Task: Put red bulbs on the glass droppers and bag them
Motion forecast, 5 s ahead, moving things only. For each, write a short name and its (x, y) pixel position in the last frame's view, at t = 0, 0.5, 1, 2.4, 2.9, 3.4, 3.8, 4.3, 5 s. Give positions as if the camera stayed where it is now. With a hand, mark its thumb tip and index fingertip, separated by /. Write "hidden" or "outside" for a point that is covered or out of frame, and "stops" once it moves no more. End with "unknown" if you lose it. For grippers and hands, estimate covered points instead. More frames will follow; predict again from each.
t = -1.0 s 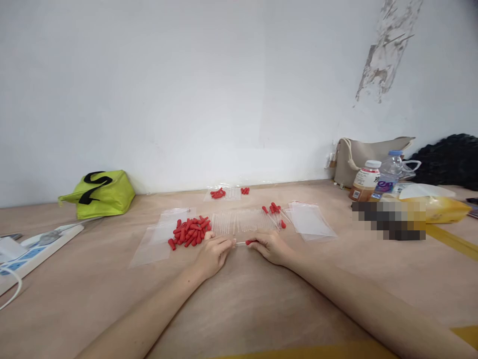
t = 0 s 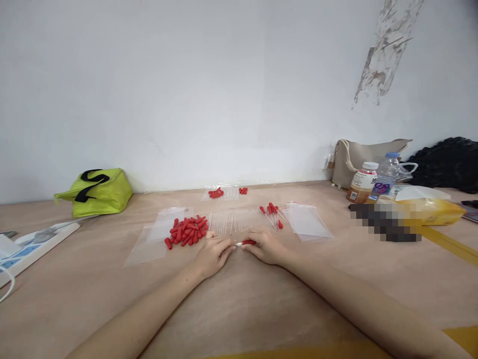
red rubber bulb: (280, 224) (280, 224) (280, 224) (258, 240) (250, 236) (248, 240) (248, 244) (247, 246) (256, 221)
left hand: (234, 246)/(237, 247) (235, 249)/(240, 247) (234, 249)/(238, 250) (231, 215)/(229, 216) (226, 242)/(234, 239) (227, 244)/(236, 240) (229, 249)/(239, 244) (230, 249)/(239, 247) (230, 246)/(231, 226)
right hand: (244, 246)/(243, 247) (275, 196)/(275, 196) (280, 206)/(285, 206) (258, 245)/(255, 241) (251, 238)/(244, 238) (247, 246)/(242, 243) (249, 245)/(242, 246) (244, 251)/(243, 250) (255, 219)/(256, 215)

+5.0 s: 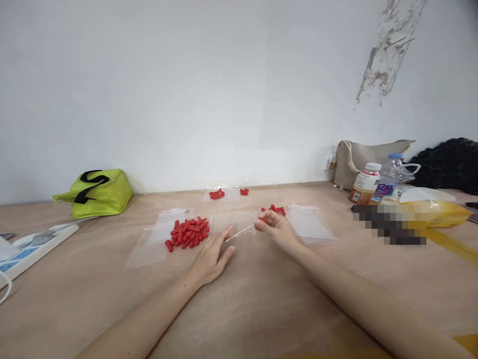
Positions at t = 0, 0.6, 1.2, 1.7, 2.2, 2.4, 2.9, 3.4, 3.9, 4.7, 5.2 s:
red rubber bulb: hidden hidden hidden hidden hidden hidden (210, 218) (229, 241) (231, 241) (233, 250) (234, 251)
clear glass dropper tube: hidden hidden hidden hidden (253, 226) (241, 245) (241, 249) (246, 241) (244, 241) (244, 248) (245, 247)
left hand: (233, 248)/(234, 227) (235, 252)/(240, 252) (236, 252)/(241, 251) (235, 253)/(241, 251) (204, 223)/(205, 224) (203, 220)/(202, 223) (210, 220)/(209, 222) (228, 243)/(234, 238) (232, 244)/(237, 243) (236, 251)/(238, 256) (237, 252)/(238, 257)
right hand: (259, 220)/(259, 217) (278, 204)/(282, 203) (279, 220)/(278, 222) (271, 217)/(272, 217) (263, 228)/(258, 226) (262, 245)/(246, 242) (251, 252)/(248, 246) (256, 243)/(249, 244) (254, 243)/(249, 246) (259, 245)/(248, 247) (258, 244)/(249, 245)

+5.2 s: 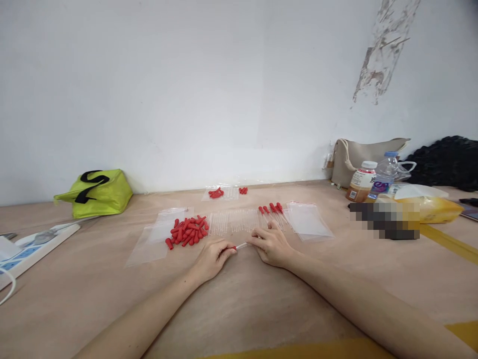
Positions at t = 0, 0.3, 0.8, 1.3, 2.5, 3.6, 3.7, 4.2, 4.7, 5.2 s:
red rubber bulb: (232, 248) (231, 248) (232, 254) (277, 203) hidden hidden hidden hidden hidden hidden
clear glass dropper tube: (243, 244) (243, 247) (241, 255) (284, 213) hidden hidden hidden hidden hidden hidden
red rubber bulb: hidden hidden hidden hidden hidden (204, 225) (214, 223) (230, 249) (230, 242) (232, 251)
left hand: (235, 249)/(236, 253) (235, 250)/(236, 253) (235, 255)/(238, 255) (229, 248)/(232, 245) (228, 247)/(231, 248) (208, 225)/(209, 223) (212, 229)/(214, 223) (235, 250)/(238, 250) (232, 243)/(235, 248) (236, 251)/(239, 254)
right hand: (255, 241)/(247, 242) (251, 246)/(251, 252) (245, 256)/(248, 262) (284, 208)/(285, 214) (279, 216)/(281, 218) (254, 245)/(253, 247) (257, 244)/(254, 246) (258, 243)/(254, 244) (256, 245)/(252, 245) (254, 247)/(251, 251)

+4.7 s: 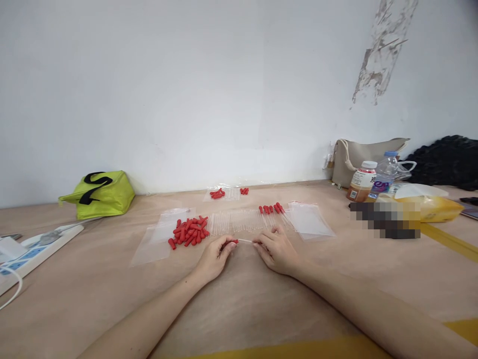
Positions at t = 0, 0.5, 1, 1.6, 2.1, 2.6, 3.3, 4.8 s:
red rubber bulb: (233, 241) (235, 250) (235, 254) (235, 254) (259, 208) hidden hidden hidden
clear glass dropper tube: (247, 241) (248, 248) (248, 251) (247, 252) (268, 217) hidden hidden hidden
left hand: (235, 243)/(237, 248) (238, 250)/(242, 254) (240, 254)/(241, 257) (240, 256)/(241, 257) (233, 252)/(231, 226) (234, 252)/(236, 231) (234, 251)/(238, 240) (232, 248)/(234, 248)
right hand: (258, 244)/(254, 245) (257, 247)/(253, 251) (257, 249)/(254, 252) (253, 251)/(254, 257) (272, 220)/(275, 229) (278, 213)/(278, 214) (271, 213)/(272, 214) (262, 230)/(256, 227)

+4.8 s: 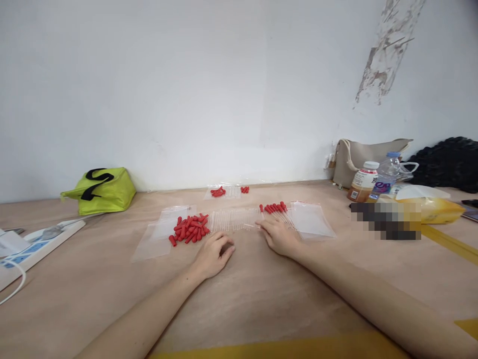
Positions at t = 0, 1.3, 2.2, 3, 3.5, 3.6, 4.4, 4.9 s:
red rubber bulb: hidden (231, 245) (233, 240) (236, 253) (236, 253) (235, 250) (280, 208) hidden
clear glass dropper tube: (252, 226) (253, 241) (247, 242) (249, 250) (248, 251) (246, 250) hidden hidden
left hand: (232, 245)/(234, 246) (235, 248)/(237, 245) (237, 244)/(238, 244) (243, 254)/(242, 257) (242, 254)/(240, 256) (241, 252)/(239, 254) (234, 249)/(238, 249) (234, 249)/(239, 249)
right hand: (262, 229)/(255, 225) (262, 240)/(259, 241) (255, 244)/(251, 245) (257, 249)/(256, 253) (251, 250)/(253, 257) (250, 251)/(251, 255) (279, 211)/(283, 217) (263, 210)/(266, 217)

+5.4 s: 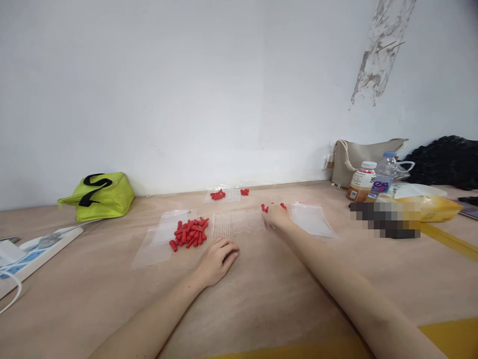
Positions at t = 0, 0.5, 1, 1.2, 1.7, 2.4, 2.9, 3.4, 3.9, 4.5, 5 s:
red rubber bulb: hidden hidden hidden hidden (200, 229) (233, 235) (237, 242) (239, 250) (240, 254) (249, 225) (275, 208)
clear glass dropper tube: hidden hidden hidden hidden (254, 240) (255, 239) (251, 242) (251, 249) (251, 252) (261, 234) hidden
left hand: (237, 252)/(241, 252) (237, 253)/(242, 252) (237, 252)/(240, 249) (215, 231)/(215, 231) (197, 229)/(203, 227) (231, 238)/(233, 231) (240, 245)/(245, 244) (242, 250)/(245, 253) (245, 255)/(244, 260) (237, 252)/(236, 232) (237, 253)/(240, 249)
right hand: (267, 211)/(268, 215) (281, 209)/(285, 213) (270, 218)/(270, 221) (270, 216)/(271, 219) (264, 242)/(265, 243) (264, 243)/(260, 245) (262, 245)/(258, 247) (260, 249)/(257, 252) (258, 250)/(259, 255) (266, 234)/(269, 241) (277, 213)/(280, 221)

